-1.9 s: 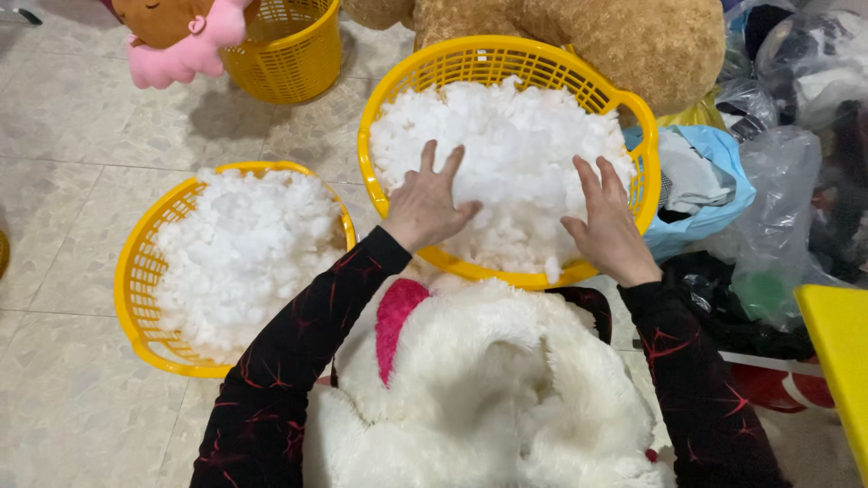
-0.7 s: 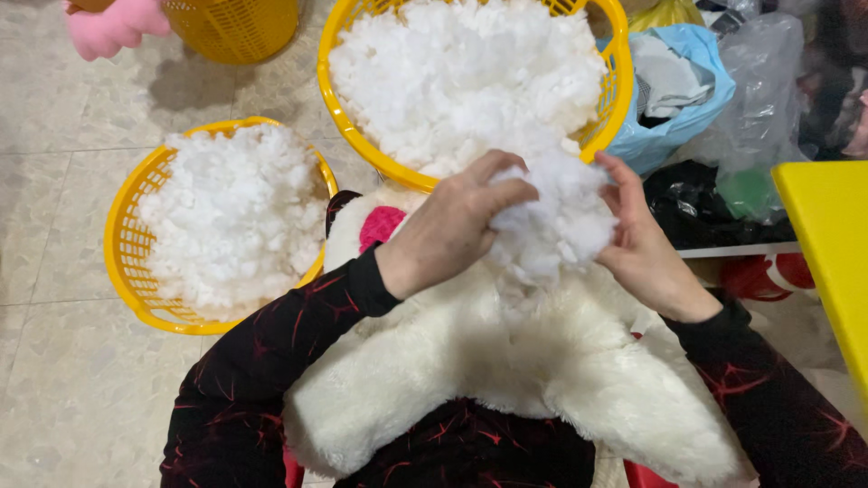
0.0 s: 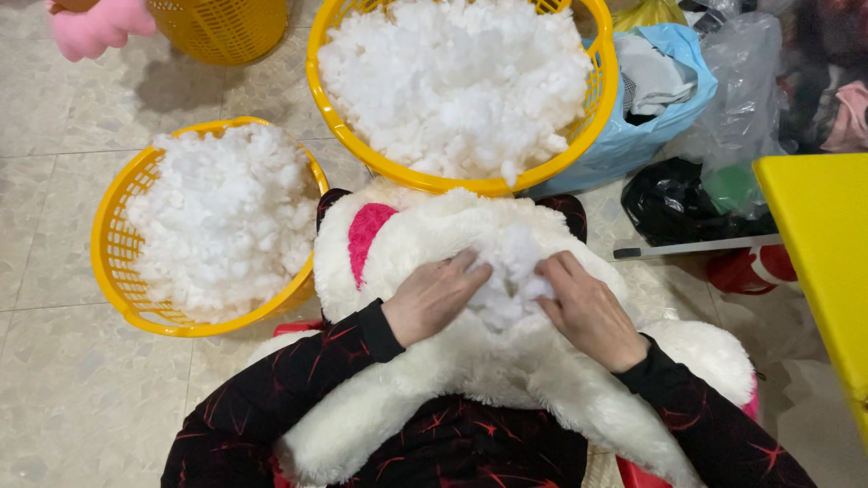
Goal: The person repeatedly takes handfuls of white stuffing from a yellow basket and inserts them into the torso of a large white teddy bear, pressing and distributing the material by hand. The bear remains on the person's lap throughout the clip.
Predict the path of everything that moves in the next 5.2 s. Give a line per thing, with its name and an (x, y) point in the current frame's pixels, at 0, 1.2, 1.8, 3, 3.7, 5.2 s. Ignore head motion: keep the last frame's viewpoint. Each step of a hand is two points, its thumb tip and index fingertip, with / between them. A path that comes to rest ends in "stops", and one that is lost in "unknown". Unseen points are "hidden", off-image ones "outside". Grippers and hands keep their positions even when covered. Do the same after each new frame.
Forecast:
large white teddy bear: (488, 325) (490, 326) (490, 329) (490, 316) (485, 302) (480, 319)
left hand: (461, 288)/(480, 271) (462, 290)/(461, 290) (505, 321)/(531, 262) (498, 262)/(492, 260) (485, 271)/(489, 266) (502, 246)/(514, 208)
right hand: (544, 304)/(544, 276) (537, 292)/(544, 277) (526, 331)/(531, 284) (526, 300)/(524, 261) (544, 217)/(541, 204) (533, 231)/(534, 195)

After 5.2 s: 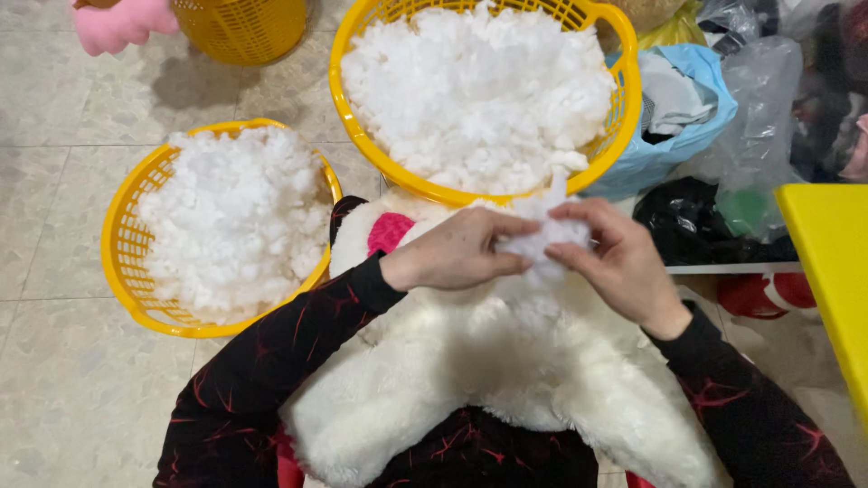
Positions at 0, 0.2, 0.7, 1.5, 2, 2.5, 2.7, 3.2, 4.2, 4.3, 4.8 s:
handful of white stuffing: (545, 236) (537, 267) (529, 281) (538, 289) (536, 292) (537, 294) (533, 287) (537, 295) hidden hidden hidden
left hand: (521, 266)/(534, 228) (504, 285)/(516, 255) (493, 255)/(496, 249) (510, 292)/(523, 248) (511, 286)/(526, 276) (517, 306)/(527, 299) (495, 303)/(494, 302) (486, 328)/(515, 258) (510, 323)/(501, 312) (514, 318)/(503, 304) (497, 197)/(496, 159)
right hand: (553, 252)/(555, 216) (541, 291)/(571, 224) (558, 286)/(558, 273) (569, 308)/(550, 265) (557, 302)/(545, 283) (550, 306)/(548, 290) (565, 302)/(562, 289) (574, 327)/(572, 274) (544, 138)/(598, 73) (541, 151)/(580, 91) (559, 125)/(561, 114)

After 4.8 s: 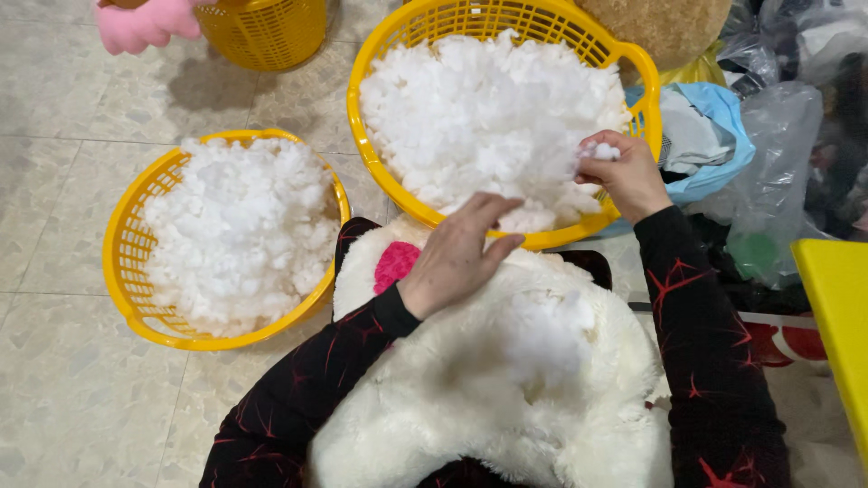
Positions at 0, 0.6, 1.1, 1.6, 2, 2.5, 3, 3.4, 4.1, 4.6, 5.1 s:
handful of white stuffing: (576, 160) (564, 293) (565, 343) (542, 337) (555, 340) (538, 336) (550, 337) (547, 343) (542, 332) hidden hidden
left hand: (518, 240)/(519, 201) (544, 288)/(544, 279) (549, 362)/(559, 314) (487, 337)/(487, 337) (471, 365)/(516, 288) (503, 373)/(532, 297) (541, 365)/(547, 315) (530, 343)/(532, 334) (510, 374)/(529, 328) (517, 385)/(502, 361) (533, 399)/(534, 359)
right hand: (579, 162)/(582, 152) (568, 318)/(573, 257) (581, 367)/(573, 331) (587, 347)/(585, 330) (608, 365)/(610, 318) (559, 371)/(567, 331) (580, 368)/(575, 328) (565, 358)/(565, 347) (542, 376)/(543, 335) (581, 350)/(568, 305) (500, 176)/(522, 143)

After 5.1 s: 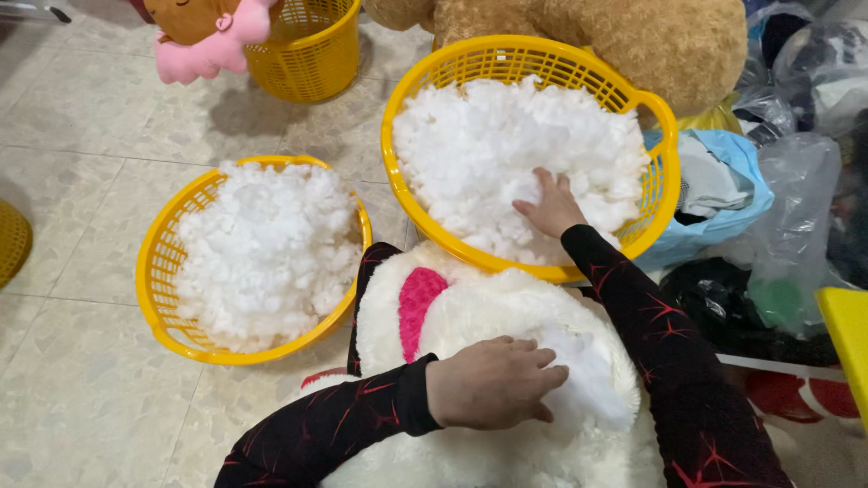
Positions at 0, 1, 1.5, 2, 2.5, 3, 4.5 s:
large white teddy bear: (509, 400) (517, 418) (528, 419) (531, 419) (523, 410) (524, 412) (520, 404)
handful of white stuffing: hidden (594, 246) (576, 351) (576, 363) (567, 379) (559, 377) (556, 366)
left hand: (550, 424)/(551, 384) (509, 185)/(532, 182) (578, 396)/(577, 311) (578, 399)/(571, 311) (554, 365)/(550, 354) (528, 338)/(520, 328) (510, 345)/(510, 343)
right hand: (518, 201)/(541, 170) (643, 249)/(637, 229) (599, 385)/(597, 359) (579, 384)/(604, 316) (601, 397)/(579, 360) (620, 384)/(593, 345) (589, 388)/(587, 363)

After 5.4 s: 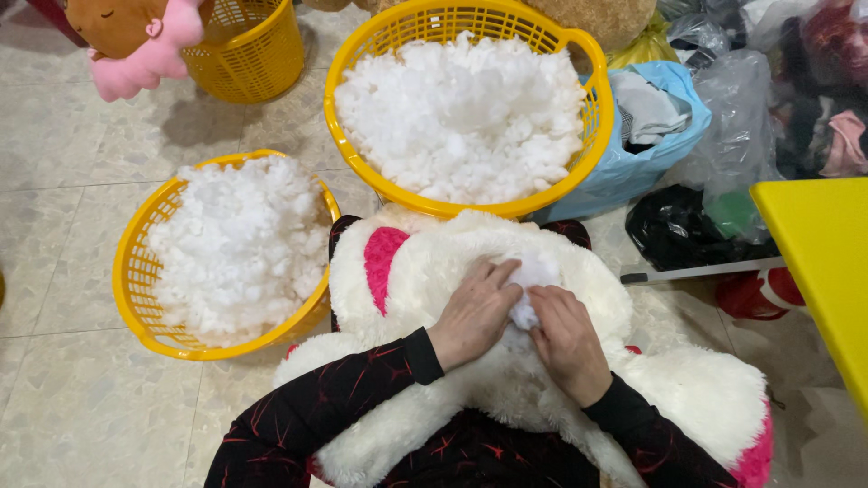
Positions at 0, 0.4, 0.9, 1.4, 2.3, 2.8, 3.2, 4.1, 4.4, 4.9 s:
large white teddy bear: (491, 342) (491, 343) (491, 345) (492, 340) (497, 342) (504, 339) (497, 334) (490, 334) (490, 340) (504, 330)
handful of white stuffing: (526, 287) (514, 305) (519, 301) (526, 300) (545, 301) hidden hidden hidden hidden hidden
left hand: (503, 311)/(511, 298) (470, 315)/(468, 319) (467, 335)/(485, 273) (512, 299)/(523, 261) (552, 337)/(552, 268) (561, 302)/(574, 295) (496, 266)/(494, 239) (473, 247)/(470, 248) (472, 230)/(455, 219) (441, 185)/(442, 152)
right hand: (534, 330)/(529, 298) (548, 320)/(549, 320) (547, 328)/(557, 275) (540, 311)/(534, 298) (584, 284)/(593, 284) (611, 272)/(608, 282) (566, 295)/(565, 272) (544, 305)/(528, 271) (560, 314)/(539, 301) (506, 194)/(498, 151)

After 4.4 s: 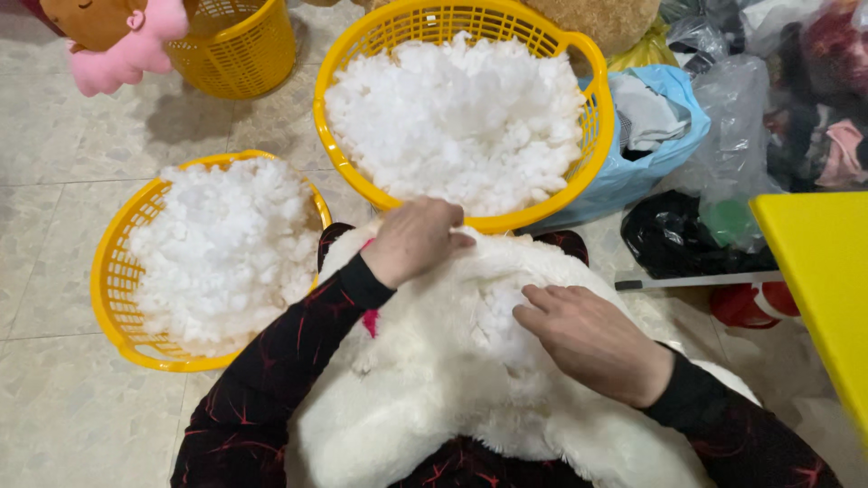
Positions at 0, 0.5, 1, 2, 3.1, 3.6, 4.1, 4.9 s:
large white teddy bear: (481, 359) (496, 349) (496, 349) (496, 349) (486, 363) (485, 360) stops
handful of white stuffing: hidden (467, 181) (491, 115) (535, 138) (503, 325) (517, 318) (519, 311) (507, 307)
left hand: (465, 245)/(448, 233) (434, 192)/(436, 158) (486, 118)/(485, 91) (435, 160)/(459, 147) (506, 365)/(510, 297) (480, 329)/(481, 329) (482, 341)/(490, 275) (489, 308)/(496, 297)
right hand: (553, 337)/(533, 323) (501, 207)/(494, 161) (485, 178)/(503, 88) (569, 142)/(578, 98) (500, 369)/(509, 289) (544, 339)/(524, 321) (548, 336)/(552, 284) (512, 317)/(512, 296)

